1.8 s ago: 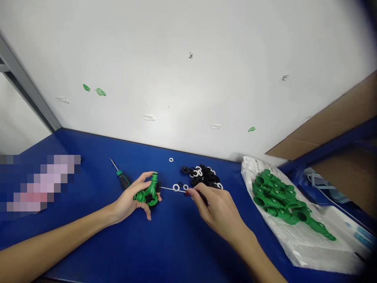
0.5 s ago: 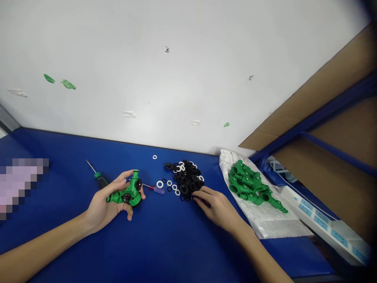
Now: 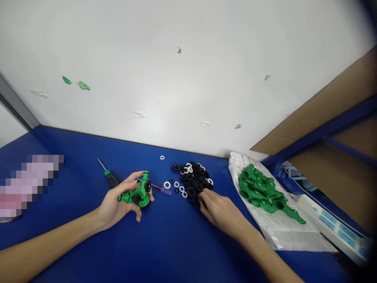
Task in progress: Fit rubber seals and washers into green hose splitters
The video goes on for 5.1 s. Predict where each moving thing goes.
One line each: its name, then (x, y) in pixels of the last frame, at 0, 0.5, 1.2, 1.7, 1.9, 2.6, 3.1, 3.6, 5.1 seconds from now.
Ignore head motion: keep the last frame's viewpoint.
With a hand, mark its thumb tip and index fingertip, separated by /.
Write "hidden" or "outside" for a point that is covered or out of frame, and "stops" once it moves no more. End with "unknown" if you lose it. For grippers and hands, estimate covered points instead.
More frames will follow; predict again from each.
green hose splitter with black knobs: (138, 194) (137, 196) (136, 193) (136, 194) (137, 194) (135, 189) stops
red-handled screwdriver: (161, 189) hidden hidden hidden hidden (160, 187) (178, 188) (172, 194) (170, 198)
left hand: (139, 180)/(149, 172) (139, 180)/(149, 173) (137, 180)/(147, 174) (138, 180)/(147, 175) (138, 179)/(147, 174) (134, 174)/(145, 170) (132, 173)/(142, 168) (134, 174)/(142, 168) (138, 187)/(137, 168)
right hand: (203, 199)/(202, 203) (150, 195)/(141, 199) (141, 200)/(134, 199) (143, 200)/(137, 203) (142, 201)/(138, 204) (160, 192)/(161, 188) (182, 190)/(180, 185) (176, 197)/(171, 192) (173, 202)/(171, 195)

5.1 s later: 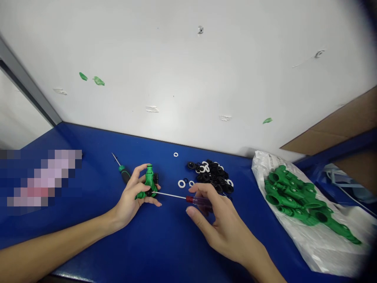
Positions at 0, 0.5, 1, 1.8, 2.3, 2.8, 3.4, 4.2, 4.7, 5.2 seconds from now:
right hand: (191, 204)/(188, 197) (192, 203)/(189, 199) (192, 203)/(190, 201) (192, 204)/(191, 199) (191, 209)/(189, 200) (192, 205)/(194, 203) (190, 206)/(189, 196) (189, 207)/(188, 198) (188, 205)/(188, 205) (190, 202)/(191, 207)

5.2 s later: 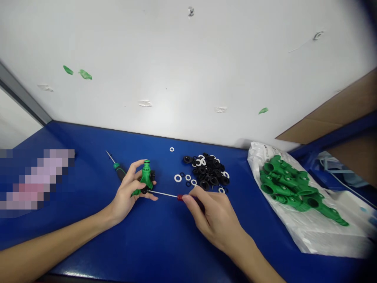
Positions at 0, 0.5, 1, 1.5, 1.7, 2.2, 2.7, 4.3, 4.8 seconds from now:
green hose splitter with black knobs: (145, 180) (143, 179) (145, 183) (145, 183) (144, 182) (149, 184) (143, 172) (137, 145) (137, 145)
red-handled screwdriver: (177, 197) (176, 197) (180, 198) (180, 200) (179, 201) (189, 197) (216, 171) (267, 156) outside
left hand: (146, 182)/(147, 161) (144, 180)/(145, 160) (147, 184)/(148, 163) (147, 179)/(149, 164) (145, 174)/(148, 162) (150, 180)/(155, 161) (138, 165)/(153, 169) (216, 178)/(219, 178) (295, 187)/(296, 176)
right hand: (184, 195)/(185, 201) (180, 198)/(181, 200) (184, 198)/(183, 196) (183, 204)/(180, 195) (184, 207)/(178, 203) (190, 196)/(190, 195) (215, 170)/(216, 173) (258, 156)/(252, 157) outside

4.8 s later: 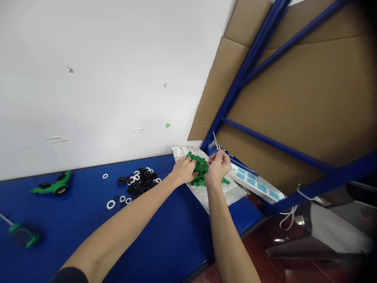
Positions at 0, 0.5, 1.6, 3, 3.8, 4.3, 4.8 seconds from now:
red-handled screwdriver: (218, 148) (215, 149) (99, 217) (46, 228) stops
green hose splitter: hidden hidden (38, 219) (68, 232) (67, 238) (57, 238) (60, 238)
large white washer: (111, 204) (111, 204) (111, 204) (62, 233) (68, 238) (59, 235) (60, 235)
right hand: (223, 148)/(218, 152) (218, 148)/(214, 151) (96, 224)/(97, 225) (72, 237)/(59, 244) (72, 245)/(53, 244) (130, 175)/(129, 177) (121, 183)/(117, 178)

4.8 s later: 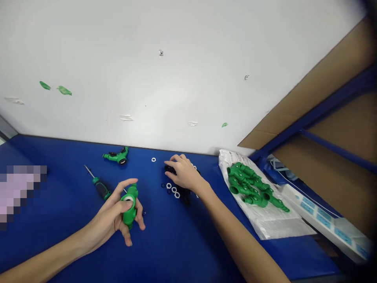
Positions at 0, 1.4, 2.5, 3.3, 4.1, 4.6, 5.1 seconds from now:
black threaded adapter: (168, 168) (144, 208) (143, 208) (143, 207) (138, 197) stops
small white washer: hidden hidden hidden hidden (178, 195) (178, 195) (168, 190)
left hand: (136, 196)/(138, 177) (137, 196)/(137, 192) (136, 195)/(134, 191) (138, 195)/(137, 192) (132, 187)/(132, 183) stops
right hand: (168, 172)/(165, 165) (143, 211)/(142, 205) (136, 221)/(142, 204) (133, 220)/(146, 200) (184, 171)/(182, 168) (180, 180)/(179, 178) (165, 190)/(164, 193)

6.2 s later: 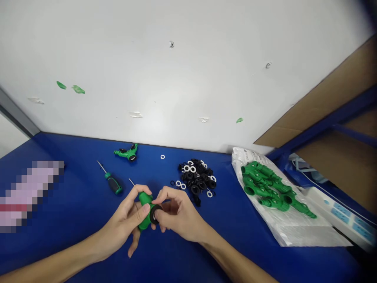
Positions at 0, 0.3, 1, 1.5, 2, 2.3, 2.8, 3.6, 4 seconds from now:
green hose splitter: (145, 210) (146, 211) (147, 214) (147, 213) (139, 195) (136, 198) (138, 200) (143, 204) (141, 213)
black threaded adapter: (156, 214) (156, 214) (155, 223) (157, 223) (140, 195) (135, 187) (136, 191) (144, 207) (143, 218)
small white washer: (156, 215) (156, 214) (155, 223) (147, 208) (140, 194) (135, 187) (136, 191) (144, 207) (143, 218)
dark rubber seal ring: hidden hidden hidden hidden hidden hidden hidden (144, 208) (143, 218)
left hand: (150, 200)/(150, 195) (151, 201)/(151, 194) (150, 207)/(151, 201) (153, 209)/(152, 205) (150, 202)/(143, 177) (146, 193)/(146, 185) (148, 197)/(148, 187) (154, 216)/(152, 205) (156, 225)/(150, 223)
right hand: (149, 214)/(156, 207) (152, 218)/(157, 207) (150, 230)/(159, 214) (153, 226)/(160, 218) (186, 180)/(182, 178) (196, 176)/(194, 176) (192, 193)/(190, 186) (157, 210)/(151, 194) (142, 223)/(140, 202)

